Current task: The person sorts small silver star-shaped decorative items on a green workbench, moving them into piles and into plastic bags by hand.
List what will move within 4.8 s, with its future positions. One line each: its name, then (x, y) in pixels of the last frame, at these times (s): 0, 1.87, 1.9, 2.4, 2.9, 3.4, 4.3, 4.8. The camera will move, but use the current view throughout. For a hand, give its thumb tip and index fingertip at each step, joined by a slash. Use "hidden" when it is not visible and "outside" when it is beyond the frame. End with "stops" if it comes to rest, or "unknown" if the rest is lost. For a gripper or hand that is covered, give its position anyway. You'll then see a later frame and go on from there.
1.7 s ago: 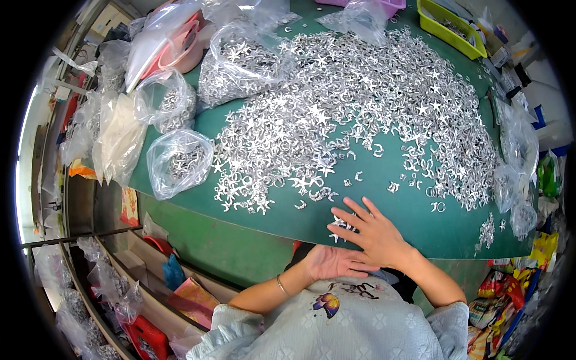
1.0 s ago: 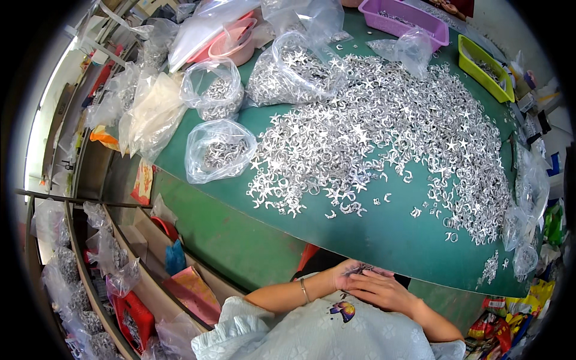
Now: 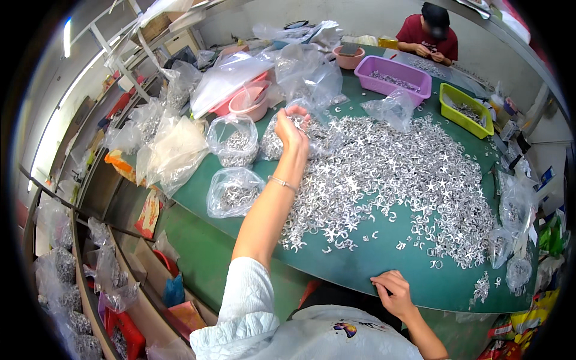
left hand: (286, 111)/(298, 109) (413, 257)/(429, 242) (409, 254)/(425, 240) (348, 226)/(367, 213) (365, 221)/(372, 207) (369, 228)/(374, 220) (391, 250)/(393, 250) (392, 258)/(393, 250)
right hand: (377, 284)/(374, 281) (432, 240)/(449, 225) (430, 242)/(447, 226) (406, 262)/(420, 238) (413, 261)/(418, 248) (389, 234)/(390, 225) (401, 248)/(398, 243) (400, 255)/(398, 248)

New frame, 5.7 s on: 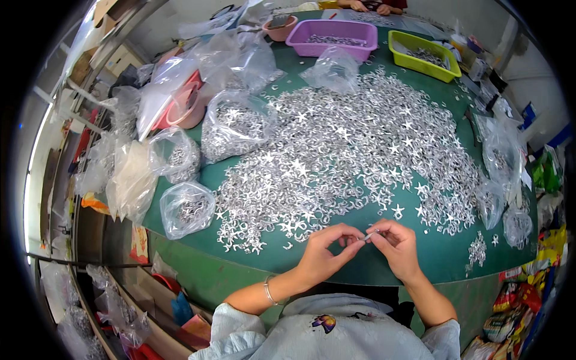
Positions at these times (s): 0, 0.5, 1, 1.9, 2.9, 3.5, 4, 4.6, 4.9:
left hand: (358, 244)/(360, 234) (357, 239)/(360, 233) (263, 219)/(261, 214) (305, 234)/(296, 214) (326, 254)/(334, 227) (308, 218)/(305, 198) (320, 237)/(324, 219) (299, 232)/(300, 215) (312, 240)/(324, 221)
right hand: (371, 237)/(367, 231) (374, 232)/(371, 230) (370, 235)/(365, 234) (327, 226)/(320, 203) (365, 221)/(362, 205) (338, 202)/(335, 176) (345, 236)/(340, 212) (358, 217)/(354, 201) (348, 229)/(344, 216)

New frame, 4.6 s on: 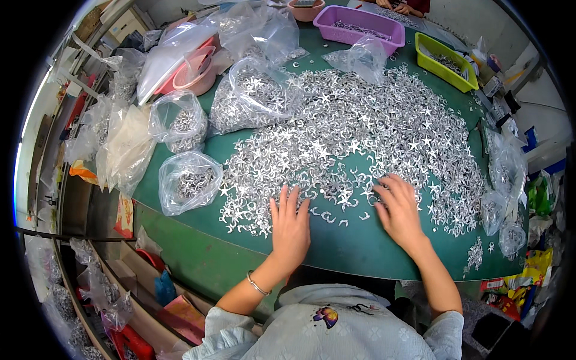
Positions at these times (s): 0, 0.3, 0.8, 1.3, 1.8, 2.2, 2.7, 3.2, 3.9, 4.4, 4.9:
left hand: (309, 217)/(313, 199) (321, 226)/(337, 208) (337, 254)/(349, 235) (337, 251)/(353, 229) (357, 263)/(373, 245) (351, 234)/(367, 215) (343, 235)/(368, 209) (354, 204)/(373, 186) (356, 220)/(370, 200) (341, 219)/(355, 195) (335, 195)/(344, 173)
right hand: (371, 208)/(370, 190) (360, 219)/(358, 205) (371, 233)/(371, 221) (379, 256)/(378, 241) (387, 247)/(390, 227) (393, 244)/(396, 231) (375, 265)/(378, 245) (397, 253)/(406, 228) (390, 229)/(395, 208) (373, 240)/(379, 213) (387, 213)/(388, 189)

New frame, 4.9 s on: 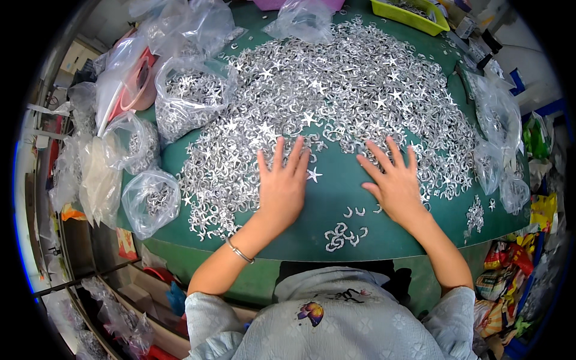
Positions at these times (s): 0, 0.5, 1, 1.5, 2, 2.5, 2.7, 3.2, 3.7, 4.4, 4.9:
left hand: (302, 176)/(306, 150) (316, 197)/(329, 172) (317, 216)/(333, 191) (317, 210)/(322, 192) (317, 231)/(324, 213) (306, 205)/(318, 183) (301, 212)/(312, 190) (283, 217)/(286, 203) (335, 189)/(355, 166) (336, 203)/(362, 179) (333, 196)/(359, 168)
right hand: (365, 185)/(361, 158) (358, 169)/(358, 143) (353, 193)/(345, 169) (355, 213)/(350, 187) (352, 216)/(345, 187) (360, 241)/(358, 204) (367, 244)/(364, 204) (382, 200)/(390, 170) (370, 200)/(374, 173) (386, 193)/(394, 169) (372, 188)/(378, 159)

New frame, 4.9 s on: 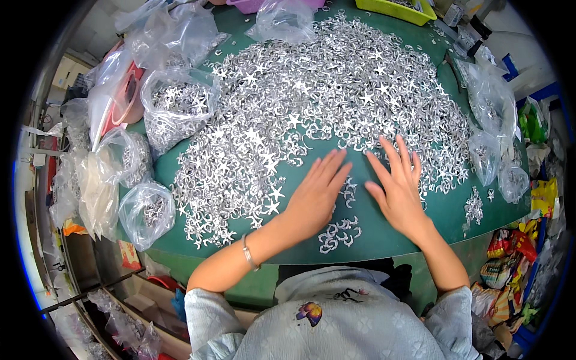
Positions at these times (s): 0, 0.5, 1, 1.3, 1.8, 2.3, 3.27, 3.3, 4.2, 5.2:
bunch of silver C-shaped pieces: (339, 234) (339, 234) (339, 234) (339, 234) (339, 234) (339, 234) (334, 227) (333, 229) (338, 268) (228, 291)
left hand: (326, 197)/(349, 167) (332, 192)/(359, 165) (307, 184)/(320, 155) (321, 159)/(327, 132) (287, 176)/(298, 146) (307, 178)/(310, 151) (331, 279)/(343, 277) (329, 273)/(344, 273) (331, 236)/(362, 245) (230, 266)/(243, 264)
right hand: (365, 186)/(370, 156) (358, 192)/(362, 163) (352, 202)/(354, 167) (343, 169)/(347, 141) (346, 196)/(342, 165) (347, 192)/(343, 160) (342, 241)/(327, 197) (338, 240)/(322, 199) (369, 233)/(373, 201) (366, 242)/(355, 238)

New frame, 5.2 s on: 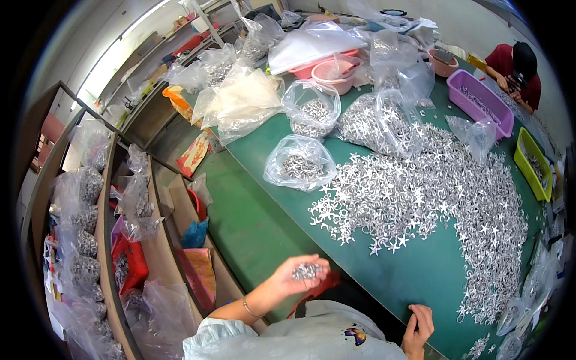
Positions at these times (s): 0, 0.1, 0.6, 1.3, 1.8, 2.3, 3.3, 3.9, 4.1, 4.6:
bunch of silver C-shaped pieces: (306, 271) (301, 246) hidden hidden hidden hidden hidden hidden hidden hidden
small cluster of silver star pieces: hidden hidden hidden hidden hidden hidden (419, 275) (419, 275) (416, 277) (405, 266)
left hand: (313, 255)/(324, 262) (301, 231)/(316, 233) (284, 92)/(290, 86) (428, 214)/(439, 195) (417, 228)/(426, 210) (405, 257)/(422, 242) (381, 269)/(396, 253) (396, 267)/(420, 256) (404, 243)/(425, 230) (389, 276)/(408, 264)
right hand: (413, 316)/(411, 307) (413, 312)/(411, 304) (413, 304)/(411, 297) (438, 229)/(450, 207) (424, 261)/(432, 242) (431, 265)/(437, 246) (431, 289)/(435, 275) (437, 275)/(447, 256) (420, 289)/(422, 272) (433, 273)/(438, 256)

